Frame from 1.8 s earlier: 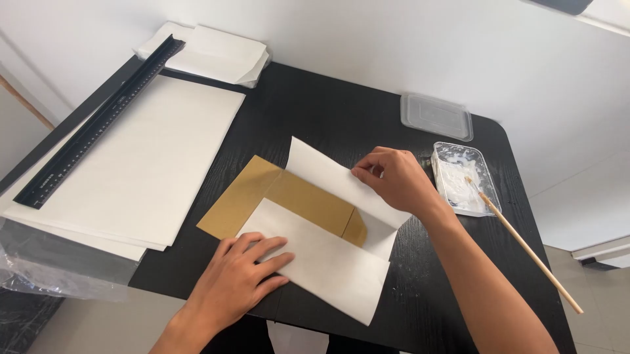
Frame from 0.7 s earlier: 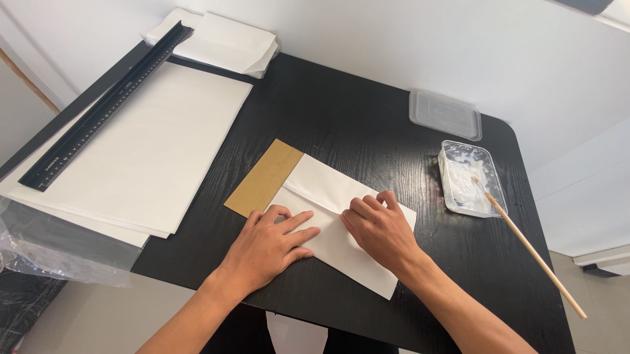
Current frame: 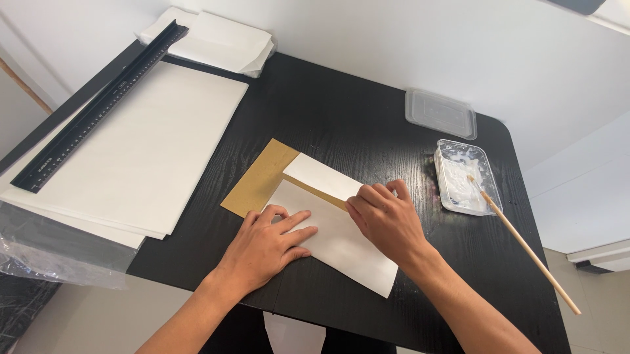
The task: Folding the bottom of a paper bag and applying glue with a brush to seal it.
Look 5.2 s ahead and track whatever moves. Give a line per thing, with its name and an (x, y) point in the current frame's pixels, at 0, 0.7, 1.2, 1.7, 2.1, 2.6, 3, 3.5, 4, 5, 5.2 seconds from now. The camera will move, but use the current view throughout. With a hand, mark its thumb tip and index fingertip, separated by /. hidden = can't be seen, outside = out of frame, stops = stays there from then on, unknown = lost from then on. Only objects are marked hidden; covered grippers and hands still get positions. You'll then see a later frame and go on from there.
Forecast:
white paper bag with brown cardboard insert: (328, 218) (326, 217) (324, 216) (321, 214) (326, 215) (330, 216) (323, 216) (317, 206) (322, 202) (321, 221) (326, 226)
left hand: (314, 252)/(315, 230) (314, 253)/(315, 229) (314, 250)/(315, 230) (310, 216)/(286, 190) (318, 229)/(312, 195) (317, 228)/(308, 194) (318, 233)/(267, 174) (304, 184)/(287, 156) (315, 213)/(313, 192) (303, 191)/(294, 174) (303, 192)/(298, 175)
right hand: (352, 207)/(355, 207) (347, 222)/(348, 222) (328, 230)/(329, 205) (323, 241)/(326, 209) (324, 259)/(342, 218) (368, 298)/(395, 255) (388, 234)/(393, 215) (344, 193)/(333, 175) (343, 192)/(334, 173) (346, 191)/(333, 180) (342, 197)/(329, 186)

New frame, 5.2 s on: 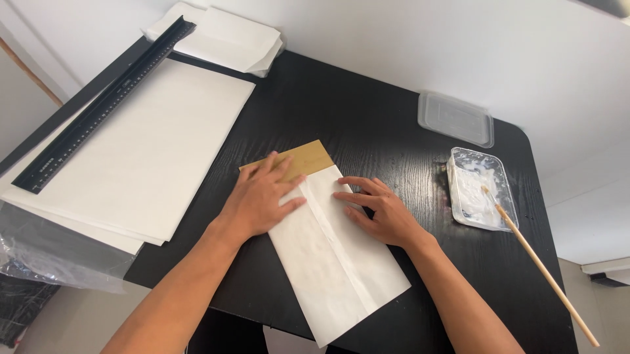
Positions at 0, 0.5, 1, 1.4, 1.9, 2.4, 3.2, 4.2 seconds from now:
white paper bag with brown cardboard insert: (328, 236) (325, 238) (326, 240) (326, 240) (325, 228) (323, 222) (328, 220) (327, 217)
left hand: (305, 200)/(301, 181) (291, 178)/(285, 176) (335, 232)/(321, 180) (298, 189)/(280, 156) (306, 202)/(297, 181) (348, 353)/(361, 293) (331, 230)/(328, 199) (292, 197)/(294, 176)
right hand: (345, 207)/(332, 195) (341, 209)/(330, 196) (336, 213)/(329, 194) (338, 213)/(330, 195) (346, 204)/(339, 186) (348, 203)/(338, 185) (350, 200)/(343, 181) (352, 203)/(348, 179)

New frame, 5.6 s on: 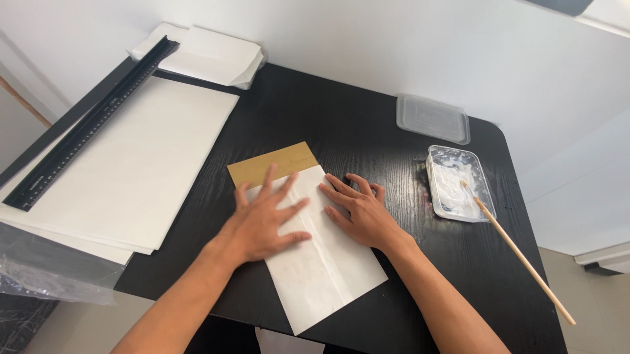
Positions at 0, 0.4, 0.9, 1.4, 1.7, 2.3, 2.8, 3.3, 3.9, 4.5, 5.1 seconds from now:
left hand: (312, 236)/(305, 203) (306, 220)/(299, 196) (329, 285)/(330, 243) (314, 241)/(317, 213) (306, 188)/(295, 168) (293, 188)/(297, 170) (270, 184)/(271, 169) (272, 184)/(272, 170) (304, 203)/(305, 197) (291, 189)/(286, 177) (286, 187)/(284, 172)
right hand: (328, 209)/(320, 187) (328, 209)/(321, 188) (330, 205)/(324, 184) (332, 203)/(327, 182) (337, 199)/(333, 177) (331, 208)/(326, 182) (334, 202)/(333, 177) (330, 210)/(327, 183) stops

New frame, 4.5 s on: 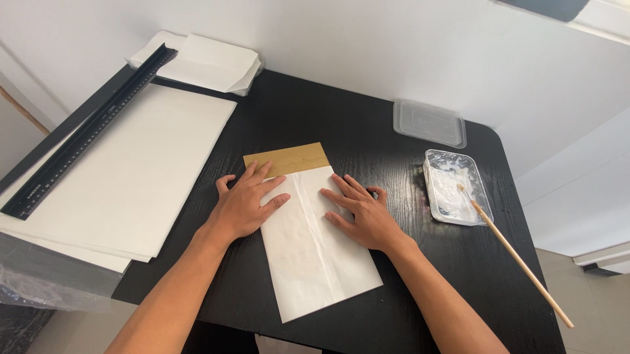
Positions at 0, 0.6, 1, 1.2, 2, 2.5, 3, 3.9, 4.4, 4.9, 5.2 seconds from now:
left hand: (288, 195)/(284, 182) (283, 192)/(282, 178) (281, 192)/(279, 178) (280, 191)/(278, 178) (273, 190)/(275, 173) (275, 189)/(276, 173) stops
right hand: (327, 215)/(323, 192) (328, 211)/(324, 190) (328, 210)/(325, 188) (329, 210)/(326, 188) (365, 307)/(361, 298) (331, 337)/(326, 310) (314, 346)/(314, 310) (272, 350)/(296, 310) (269, 341)/(289, 293) (284, 318)/(296, 274) (300, 302)/(305, 272)

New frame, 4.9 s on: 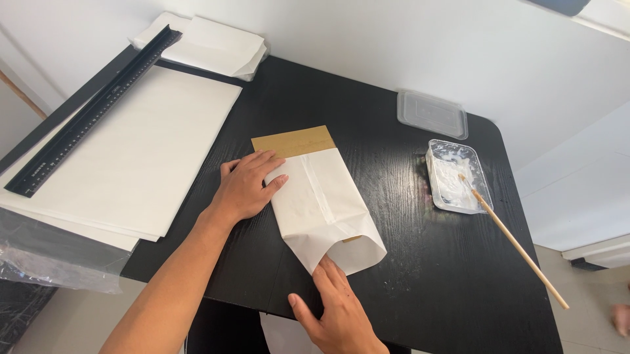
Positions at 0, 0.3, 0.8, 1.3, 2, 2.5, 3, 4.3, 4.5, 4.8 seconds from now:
left hand: (283, 176)/(284, 161) (284, 177)/(283, 163) (288, 182)/(291, 169) (292, 187)/(292, 172) (304, 211)/(304, 190) (301, 208)/(303, 191) (303, 202)/(303, 191) (305, 230)/(304, 221) (305, 231)/(304, 220) (301, 224)/(304, 224)
right hand: (293, 297)/(303, 256) (308, 281)/(312, 254) (295, 286)/(306, 263) (299, 273)/(310, 260) (293, 266)/(318, 217) (305, 262)/(321, 216) (386, 190)/(376, 178) (360, 211)/(353, 203) (373, 204)/(364, 195) (358, 292)/(332, 271)

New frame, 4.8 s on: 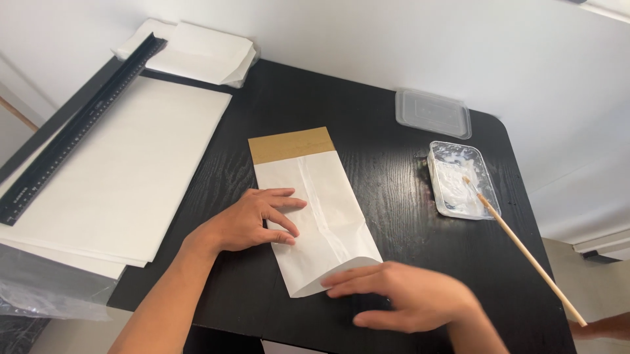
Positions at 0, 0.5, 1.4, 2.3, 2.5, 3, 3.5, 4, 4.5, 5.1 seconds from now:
white paper bag with brown cardboard insert: (315, 208) (313, 205) (313, 206) (313, 207) (314, 208) (313, 208) (311, 196) stops
left hand: (294, 242)/(298, 241) (292, 231)/(297, 238) (294, 221)/(285, 244) (291, 228)/(276, 248) (291, 230)/(276, 248) (289, 229)/(275, 248) (294, 231)/(288, 245) (294, 233)/(273, 253) (293, 236)/(290, 240) (292, 237)/(290, 240)
right hand: (354, 321)/(327, 297) (328, 294)/(318, 254) (321, 290)/(313, 246) (336, 295)/(313, 261) (335, 308)/(310, 273) (332, 313)/(308, 273) (340, 300)/(323, 250) (343, 287)/(327, 254) (336, 283)/(324, 245) (331, 280)/(328, 248)

